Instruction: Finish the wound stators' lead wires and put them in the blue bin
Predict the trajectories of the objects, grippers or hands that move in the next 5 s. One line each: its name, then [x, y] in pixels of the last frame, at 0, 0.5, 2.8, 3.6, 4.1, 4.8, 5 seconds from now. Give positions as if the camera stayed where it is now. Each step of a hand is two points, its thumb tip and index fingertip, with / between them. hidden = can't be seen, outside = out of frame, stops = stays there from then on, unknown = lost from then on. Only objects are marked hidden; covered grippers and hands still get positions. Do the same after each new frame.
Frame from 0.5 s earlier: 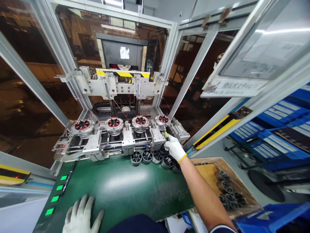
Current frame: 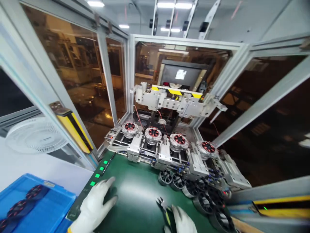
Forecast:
copper-wound stator: [153, 133] [153, 133] [153, 133] [152, 135] [156, 128] [137, 179] [137, 178]
left hand: [112, 194]/[113, 179] [122, 138]/[128, 125] unknown
right hand: [173, 227]/[172, 203] [136, 137]/[137, 116] outside unknown

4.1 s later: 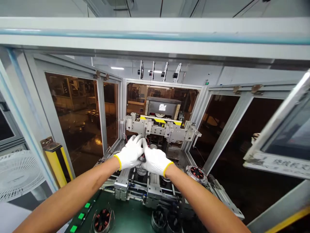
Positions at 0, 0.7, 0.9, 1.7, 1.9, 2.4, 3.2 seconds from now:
copper-wound stator: [142, 155] [122, 226] stops
copper-wound stator: [168, 168] [168, 168] [167, 166] [169, 165] [166, 160] outside hidden
left hand: [139, 164]/[144, 145] outside/[127, 220] [155, 195]/[157, 174] unknown
right hand: [143, 167]/[144, 143] [138, 217]/[136, 188] [171, 175]/[168, 155] [174, 173]/[171, 150] [168, 174]/[167, 149] outside/[136, 215] [203, 184]/[201, 160]

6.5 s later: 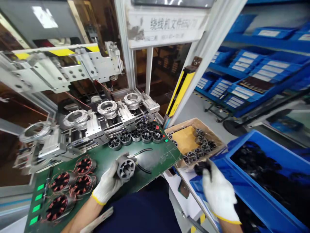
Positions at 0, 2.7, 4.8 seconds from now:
bare steel stator core: [126, 168] [103, 177] [83, 208]
black plastic end cap: [202, 168] [110, 174] [68, 220]
black plastic end cap: hidden [184, 138] [97, 197]
left hand: [116, 163]/[126, 156] [86, 185]/[101, 161] [101, 209]/[77, 191]
right hand: [206, 170]/[206, 160] [182, 149]/[183, 141] unknown

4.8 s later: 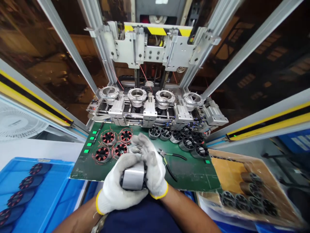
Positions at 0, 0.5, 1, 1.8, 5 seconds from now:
bare steel stator core: [133, 176] [119, 161] [111, 117] [106, 82] [109, 94]
black plastic end cap: [122, 177] [111, 165] hidden hidden hidden
black plastic end cap: [145, 175] [131, 156] [119, 118] [106, 76] [109, 91]

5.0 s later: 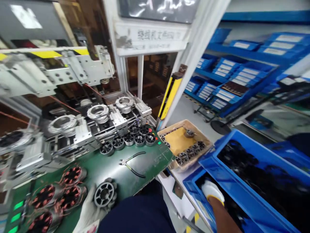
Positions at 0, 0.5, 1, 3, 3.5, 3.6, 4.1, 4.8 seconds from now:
bare steel stator core: [105, 194] [92, 192] [54, 214] hidden hidden hidden [70, 187] [28, 222]
black plastic end cap: hidden [163, 157] [71, 207] hidden hidden hidden hidden hidden
black plastic end cap: hidden hidden hidden hidden [225, 129] [194, 126] [74, 205] [35, 232]
left hand: [97, 183]/[110, 181] [80, 209]/[93, 176] [70, 230]/[60, 189] unknown

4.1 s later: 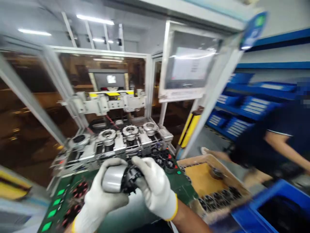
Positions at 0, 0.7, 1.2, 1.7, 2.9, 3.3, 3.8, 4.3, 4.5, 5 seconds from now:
bare steel stator core: [114, 179] [95, 190] [84, 193] [98, 192] [82, 188] [101, 125] [102, 131] stops
black plastic end cap: hidden hidden hidden [86, 196] [71, 203] hidden hidden hidden hidden hidden
black plastic end cap: [131, 179] [105, 192] [99, 193] [110, 187] [91, 177] [103, 120] [102, 127] stops
left hand: [118, 197]/[116, 166] [109, 208]/[103, 173] [95, 207]/[95, 178] [109, 201]/[99, 176] [93, 208]/[65, 182] [90, 231]/outside [101, 215]/[103, 211] [95, 211]/[100, 208] [98, 210]/[102, 208] [98, 210]/[101, 209]
right hand: [138, 181]/[133, 161] [115, 181]/[100, 175] [103, 182]/[89, 177] [106, 160]/[96, 157] [85, 187]/[79, 179] [102, 127]/[101, 125] [103, 132]/[103, 130] [102, 133]/[103, 130] stops

